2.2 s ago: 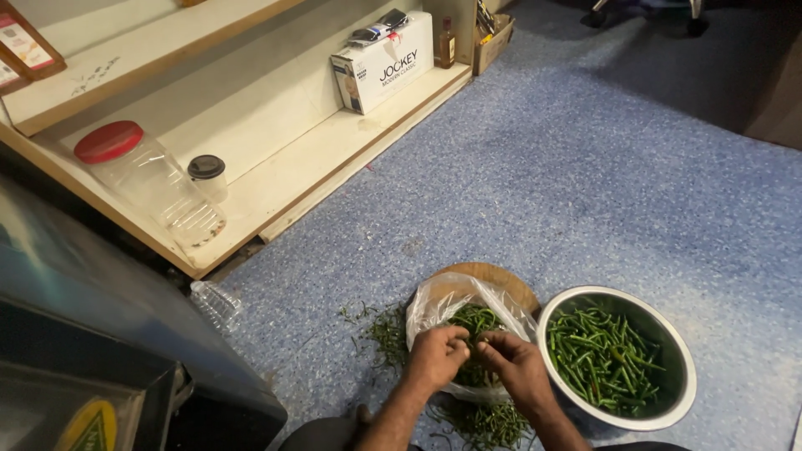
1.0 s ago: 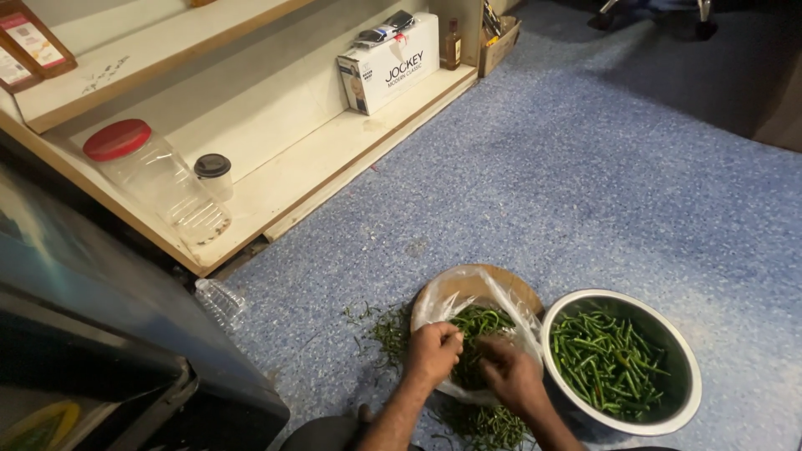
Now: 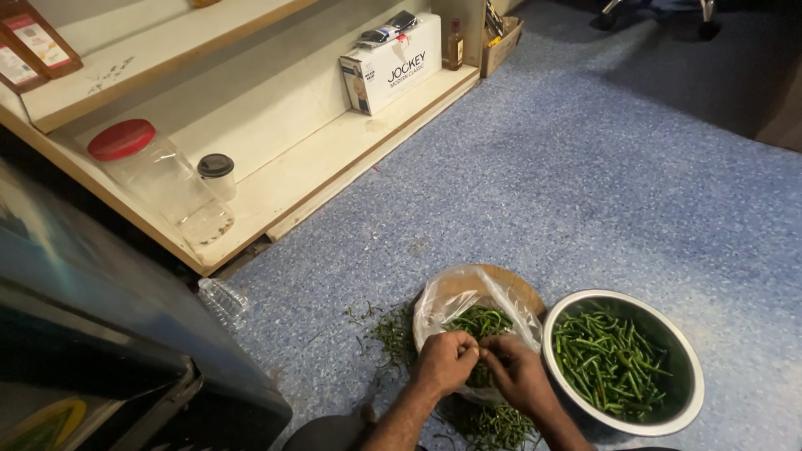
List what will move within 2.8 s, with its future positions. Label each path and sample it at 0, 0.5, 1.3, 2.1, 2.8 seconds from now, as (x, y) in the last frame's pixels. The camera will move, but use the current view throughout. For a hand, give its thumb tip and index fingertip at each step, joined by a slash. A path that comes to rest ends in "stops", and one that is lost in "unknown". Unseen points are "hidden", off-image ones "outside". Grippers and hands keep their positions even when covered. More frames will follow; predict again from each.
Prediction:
left hand: (477, 351)/(475, 349) (470, 347)/(473, 353) (477, 356)/(471, 356) (405, 306)/(398, 301) (414, 328)/(407, 323)
right hand: (484, 355)/(483, 347) (478, 357)/(479, 350) (483, 361)/(485, 353) (632, 315)/(634, 324) (511, 372)/(507, 370)

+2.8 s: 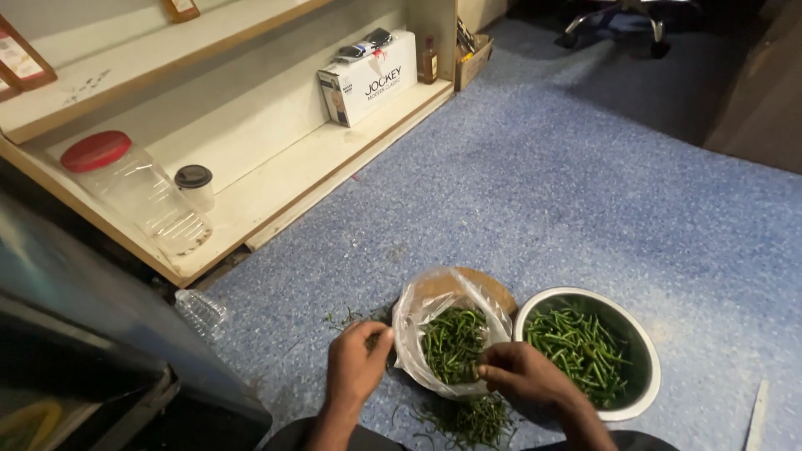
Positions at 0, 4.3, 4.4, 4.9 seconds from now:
left hand: (389, 339)/(382, 335) (397, 304)/(411, 291) (394, 303)/(412, 287) (393, 341)/(404, 305)
right hand: (482, 378)/(479, 377) (500, 362)/(508, 329) (499, 355)/(510, 316) (491, 358)/(496, 330)

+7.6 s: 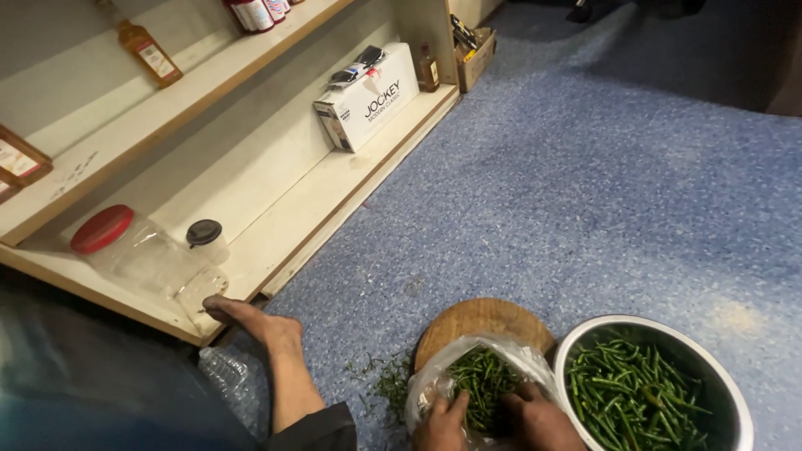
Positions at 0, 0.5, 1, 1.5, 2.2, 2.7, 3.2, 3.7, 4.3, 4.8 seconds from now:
handful of green chilies: hidden hidden hidden hidden (511, 401) hidden hidden hidden hidden (484, 411)
left hand: (210, 304)/(210, 306) (206, 306)/(214, 304) (198, 308)/(207, 303) (201, 309)/(208, 306) (200, 305)/(211, 303) (200, 306)/(205, 304) (198, 311)/(206, 305) (193, 313)/(207, 305) (197, 312)/(207, 312) (200, 308)/(202, 317)
right hand: (517, 422)/(502, 399) (494, 431)/(470, 400) (512, 395)/(505, 383) (515, 397)/(507, 386) (508, 403)/(514, 401) (507, 419)/(503, 406) (531, 384)/(526, 367) (521, 408)/(511, 394) (510, 421)/(498, 405) (492, 400)/(481, 399)

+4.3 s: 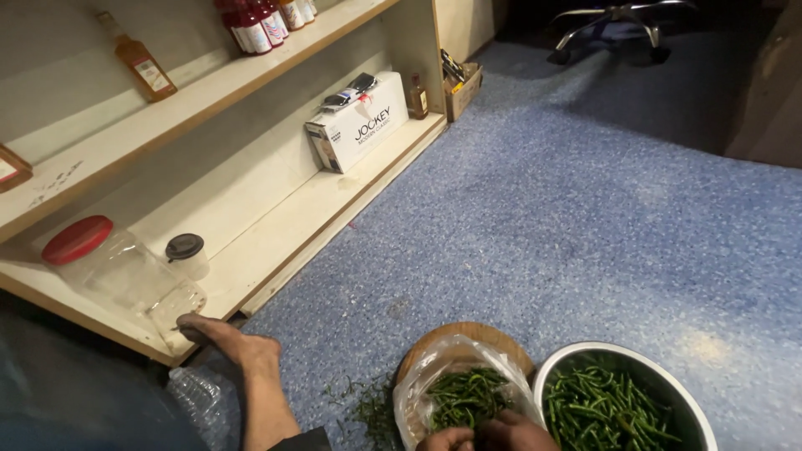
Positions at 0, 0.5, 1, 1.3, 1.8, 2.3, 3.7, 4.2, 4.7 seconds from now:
handful of green chilies: hidden (470, 429) (470, 430) (478, 435) (491, 441) (485, 432) hidden (497, 427) (499, 428)
left hand: (185, 321)/(193, 322) (188, 317)/(187, 327) (460, 430)/(462, 423) (457, 433)/(461, 421) (476, 441)/(480, 433) (471, 431)/(472, 427) (484, 436)/(480, 428) (478, 428)/(477, 420) (483, 428)/(481, 420)
right hand: (495, 441)/(483, 425) (478, 418)/(467, 418) (478, 442)/(476, 432) (492, 444)/(488, 435) outside/(493, 437) (498, 443)/(492, 422) (524, 446)/(517, 432) (510, 435)/(507, 423) (511, 434)/(507, 418)

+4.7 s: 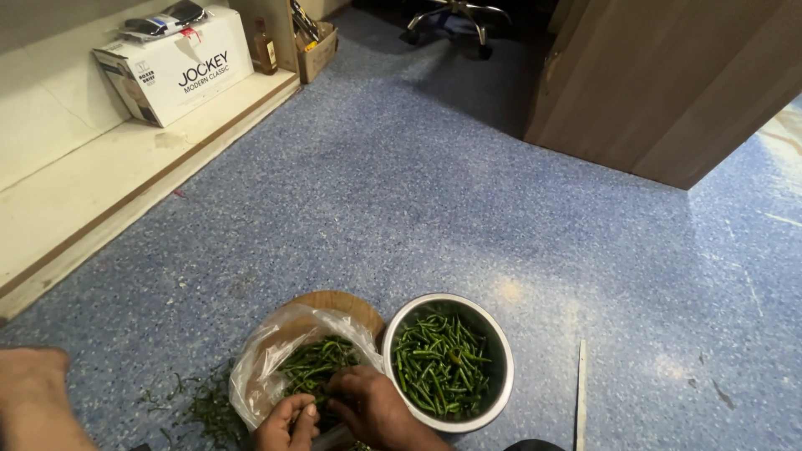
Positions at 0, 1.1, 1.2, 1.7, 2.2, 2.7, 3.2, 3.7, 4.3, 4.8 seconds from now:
handful of green chilies: (326, 405) (323, 404) (324, 409) (325, 398) (317, 417) (324, 404) (438, 332) hidden hidden hidden
left hand: (312, 408)/(311, 400) (314, 411)/(314, 402) (315, 410)/(314, 401) (316, 404)/(317, 396) (314, 421)/(313, 414) (298, 424)/(296, 417) (283, 430)/(281, 413) (300, 430)/(298, 417) (326, 427)/(328, 412) (325, 421)/(331, 416)
right hand: (334, 408)/(330, 393) (327, 414)/(327, 400) (328, 414)/(328, 402) (328, 408)/(327, 394) (320, 424)/(320, 412) (327, 396)/(322, 390) (432, 332)/(430, 322) (332, 403)/(328, 381) (334, 394)/(332, 388) (338, 403)/(338, 396)

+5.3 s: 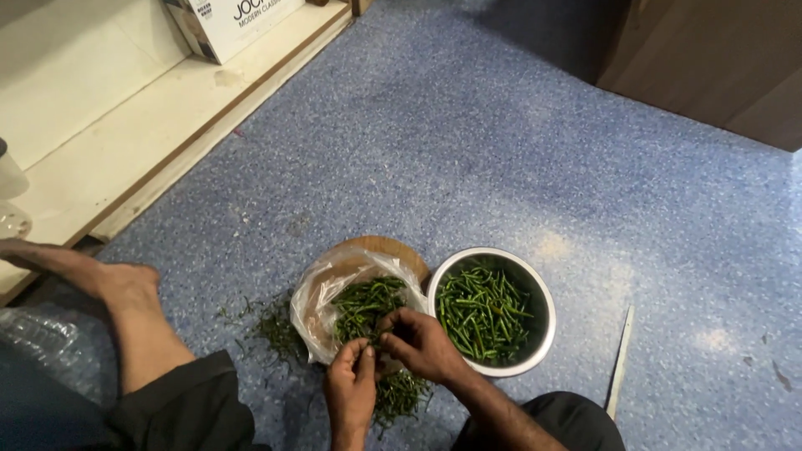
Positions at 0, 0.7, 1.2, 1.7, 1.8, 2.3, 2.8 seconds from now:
handful of green chilies: (377, 341) (382, 346) (378, 346) (376, 347) (376, 348) (382, 346) (466, 287)
left hand: (371, 349)/(374, 343) (372, 352)/(372, 347) (366, 348)/(364, 343) (363, 345)/(360, 342) (363, 347)/(361, 343) (351, 347)/(347, 343) (46, 252)/(82, 264)
right hand: (384, 340)/(385, 333) (387, 346)/(389, 340) (383, 348)/(389, 342) (380, 353)/(386, 347) (380, 356)/(386, 349) (383, 349)/(386, 345) (462, 290)/(466, 280)

